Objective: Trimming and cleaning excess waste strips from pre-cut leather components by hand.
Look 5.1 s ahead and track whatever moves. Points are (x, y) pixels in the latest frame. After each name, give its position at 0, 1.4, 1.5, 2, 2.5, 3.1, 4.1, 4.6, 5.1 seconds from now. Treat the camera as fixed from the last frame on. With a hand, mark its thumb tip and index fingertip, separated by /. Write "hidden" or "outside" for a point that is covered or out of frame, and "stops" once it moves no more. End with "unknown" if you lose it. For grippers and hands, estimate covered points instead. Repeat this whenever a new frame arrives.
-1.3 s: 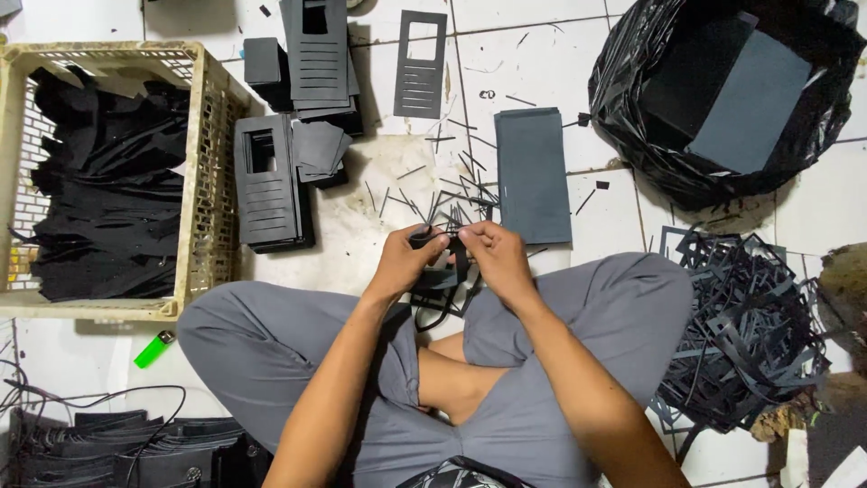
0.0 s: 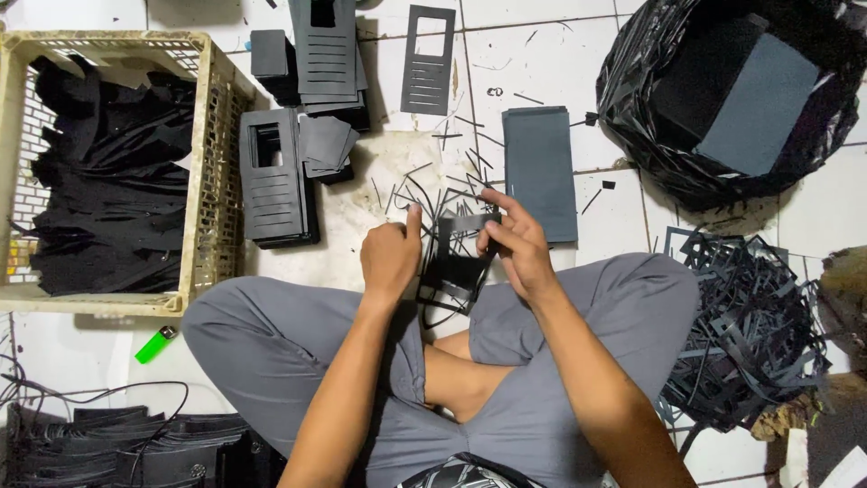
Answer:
black slotted leather panel: (458, 255) (420, 225) (416, 232) (383, 206) (448, 232) stops
black leather border waste strip: (436, 258) (467, 273) (468, 276) (466, 277) (471, 286) stops
left hand: (418, 208)/(410, 246) (394, 205)/(397, 219) (388, 202)/(393, 218) (352, 205)/(361, 211) (414, 205)/(432, 219) (452, 225)/(450, 222) (443, 217)/(443, 220) (452, 229)/(450, 229) (445, 216)/(444, 221)
right hand: (489, 224)/(485, 191) (467, 240)/(464, 248) (465, 241)/(461, 253) (469, 262)/(482, 281) (503, 209)/(470, 212) (457, 236)/(459, 232) (459, 233)/(460, 234) (466, 237)/(466, 239) (465, 232)/(463, 232)

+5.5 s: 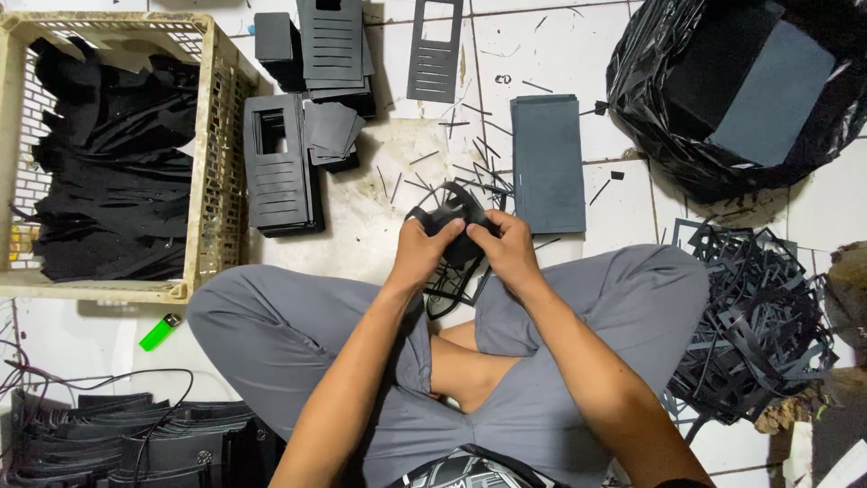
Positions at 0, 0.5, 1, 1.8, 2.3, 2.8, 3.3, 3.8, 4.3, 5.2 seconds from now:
left hand: (466, 224)/(462, 223) (452, 210)/(451, 214) (465, 211)/(459, 219) (457, 209)/(453, 213) (473, 222)/(468, 218) (459, 212)/(457, 211) (470, 219)/(459, 212) (474, 225)/(462, 221) (465, 220)/(459, 217) (438, 206)/(451, 215)
right hand: (468, 229)/(469, 232) (472, 227)/(468, 224) (472, 224)/(470, 224) (477, 225)/(474, 225) (478, 226)/(476, 226) (479, 223)/(474, 226) (476, 223)/(475, 226) (480, 229)/(476, 226) (483, 215)/(477, 212) (476, 219)/(473, 220)

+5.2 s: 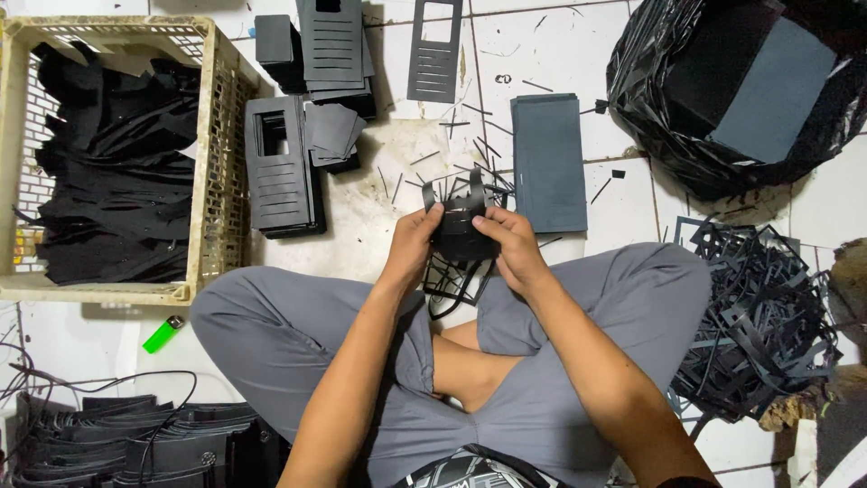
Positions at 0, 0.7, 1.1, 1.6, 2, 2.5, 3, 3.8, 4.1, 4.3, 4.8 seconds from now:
black slotted leather panel: (459, 229) (454, 228) (456, 217) (468, 223) (455, 217) (452, 216) (457, 223) (464, 223) (459, 216) (457, 215) (455, 207)
left hand: (437, 207)/(450, 216) (441, 202)/(452, 220) (460, 221)/(464, 206) (449, 227)/(449, 198) (434, 215)/(437, 198) (438, 213)/(444, 197) (453, 231)/(452, 206) (453, 230)/(450, 201) (442, 220)/(442, 199) (435, 218)/(435, 201) (450, 227)/(439, 203)
right hand: (475, 219)/(472, 221) (458, 221)/(459, 212) (464, 217)/(465, 212) (501, 199)/(499, 195) (516, 196)/(515, 189) (461, 224)/(462, 221) (468, 219)/(469, 221) (498, 205)/(496, 198) (507, 200)/(507, 195) (483, 210)/(483, 206) (463, 220)/(466, 220)

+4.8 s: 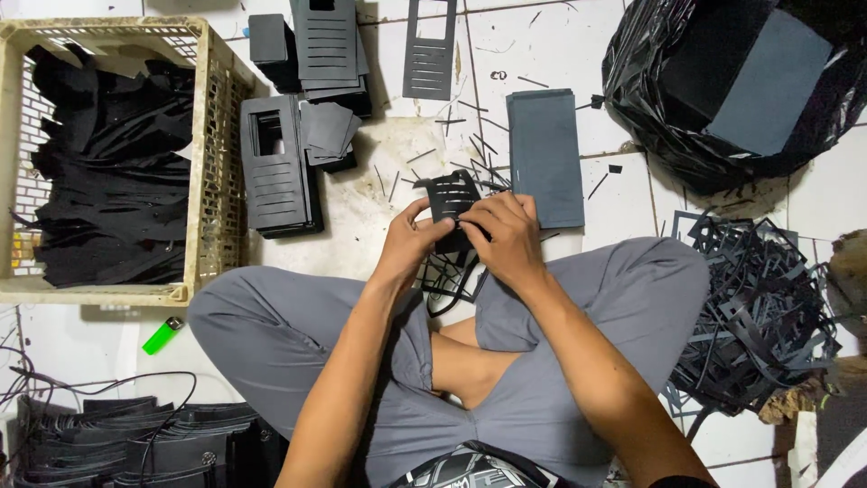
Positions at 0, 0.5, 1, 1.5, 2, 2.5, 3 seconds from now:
left hand: (446, 227)/(436, 203) (440, 225)/(432, 202) (430, 213)/(429, 197) (453, 232)/(442, 199) (440, 219)/(429, 189) (447, 235)/(427, 181) (445, 239)/(436, 182)
right hand: (459, 220)/(462, 220) (505, 198)/(503, 191) (456, 224)/(455, 216) (479, 209)/(478, 207) (460, 220)/(459, 214) (468, 208)/(467, 211) (500, 182)/(479, 192)

